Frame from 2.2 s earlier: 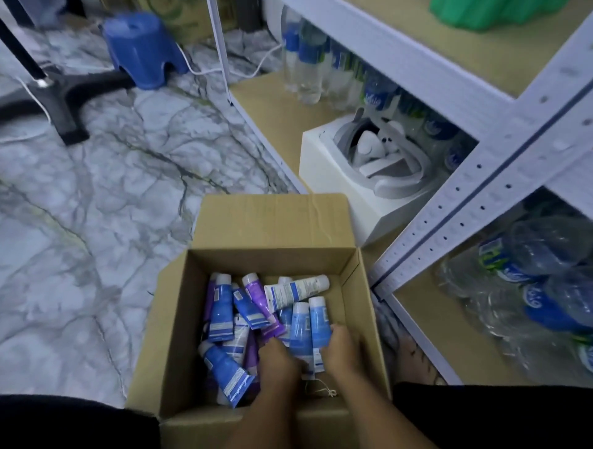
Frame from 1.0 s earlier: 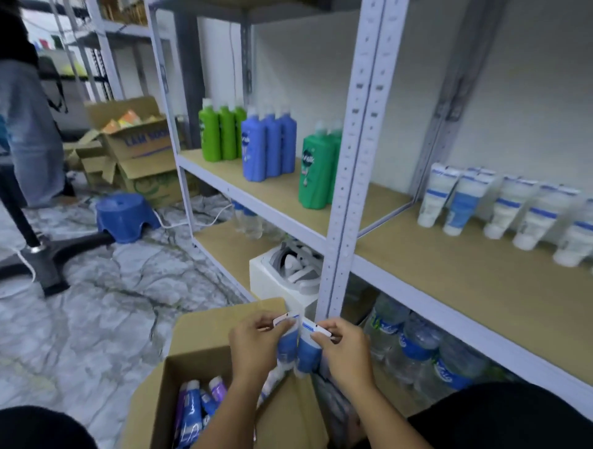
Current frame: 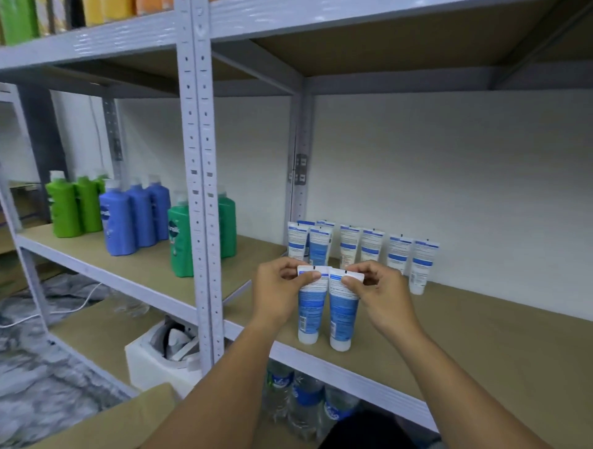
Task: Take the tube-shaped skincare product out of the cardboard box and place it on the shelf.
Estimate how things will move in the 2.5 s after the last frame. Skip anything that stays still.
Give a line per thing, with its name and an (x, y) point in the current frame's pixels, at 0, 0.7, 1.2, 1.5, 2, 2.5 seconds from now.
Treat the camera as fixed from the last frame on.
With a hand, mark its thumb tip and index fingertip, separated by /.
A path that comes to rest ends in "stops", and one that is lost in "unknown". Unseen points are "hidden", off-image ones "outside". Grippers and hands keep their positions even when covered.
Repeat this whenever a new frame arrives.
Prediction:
light blue and white tube: (311, 304) (324, 284) (340, 259) stops
light blue and white tube: (344, 308) (357, 293) (363, 266) (363, 261) stops
left hand: (317, 276)/(310, 269) (333, 302)/(324, 272) (342, 274)/(339, 256) (343, 268)/(338, 247) (333, 280)/(332, 272) (252, 325)/(251, 319)
right hand: (345, 278)/(345, 270) (347, 311)/(359, 295) (359, 280)/(367, 265) (358, 272)/(368, 258) (361, 287)/(372, 274) (272, 328)/(277, 320)

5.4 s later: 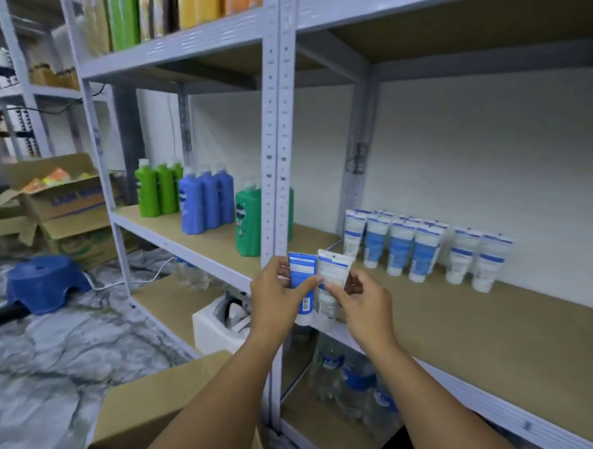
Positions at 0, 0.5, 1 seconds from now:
dark blue tube: (302, 285) (357, 280) (370, 282)
white tube with blue stripes: (331, 282) (393, 286) (404, 286)
left hand: (321, 278)/(299, 267) (379, 280)/(357, 267) (387, 305)/(367, 281)
right hand: (327, 284)/(333, 275) (383, 278)/(392, 267) (394, 311)/(407, 289)

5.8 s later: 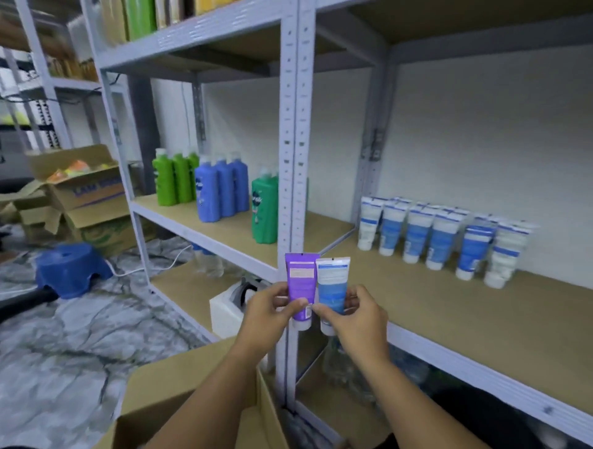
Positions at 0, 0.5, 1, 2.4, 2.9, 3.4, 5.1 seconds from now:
purple tube: (301, 289) (406, 268) (462, 276) (562, 258) stops
light blue and white tube: (332, 293) (442, 280) (494, 289) outside stops
left hand: (306, 298)/(303, 285) (406, 280)/(402, 269) (459, 292)/(449, 273) (562, 280)/(540, 263) (543, 294)/(541, 288) (375, 302)/(378, 295) outside
right hand: (311, 306)/(336, 300) (420, 286)/(449, 288) (467, 295)/(501, 296) (565, 280)/outside (575, 306)/outside (396, 302)/(390, 296) unknown

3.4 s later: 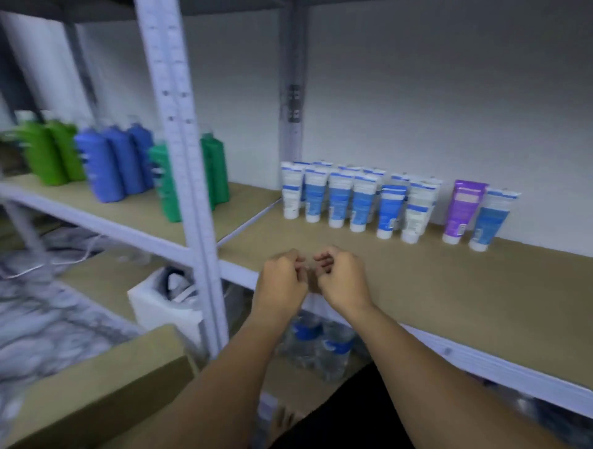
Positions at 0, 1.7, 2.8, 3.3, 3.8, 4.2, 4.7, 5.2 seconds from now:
dark blue tube: hidden outside (129, 332) (232, 220) (279, 226) (324, 227) (444, 231) (466, 218)
white tube with blue stripes: hidden hidden hidden hidden (312, 234) (346, 237) (467, 242) (486, 229)
left hand: (299, 271)/(302, 264) outside (176, 323)/(175, 321) (255, 222)/(253, 216) (290, 241)/(285, 228) (326, 252)/(323, 236) (430, 257)/(429, 241) (448, 244)/(448, 227)

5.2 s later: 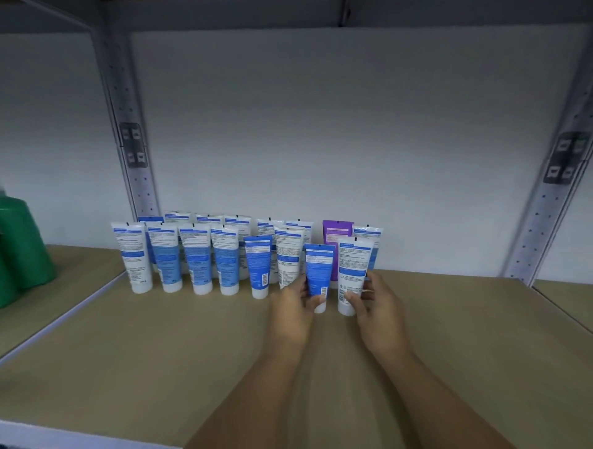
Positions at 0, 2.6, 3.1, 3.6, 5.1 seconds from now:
white tube with blue stripes: (352, 275) hidden hidden hidden (330, 290)
purple tube: hidden outside outside outside (121, 350)
purple tube: hidden outside outside outside (151, 356)
left hand: (320, 297)/(317, 276) outside outside outside (121, 380)/(108, 349)
right hand: (348, 294)/(353, 270) outside outside outside (137, 389)/(157, 339)

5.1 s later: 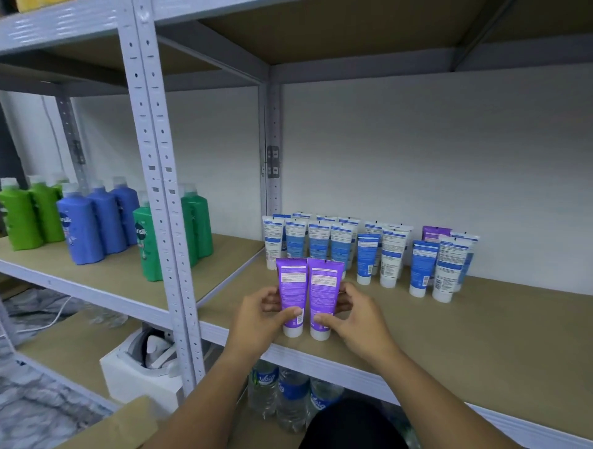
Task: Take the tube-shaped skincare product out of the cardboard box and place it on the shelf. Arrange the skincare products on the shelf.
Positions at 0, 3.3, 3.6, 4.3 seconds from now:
right hand: (313, 317)/(323, 289) outside outside outside

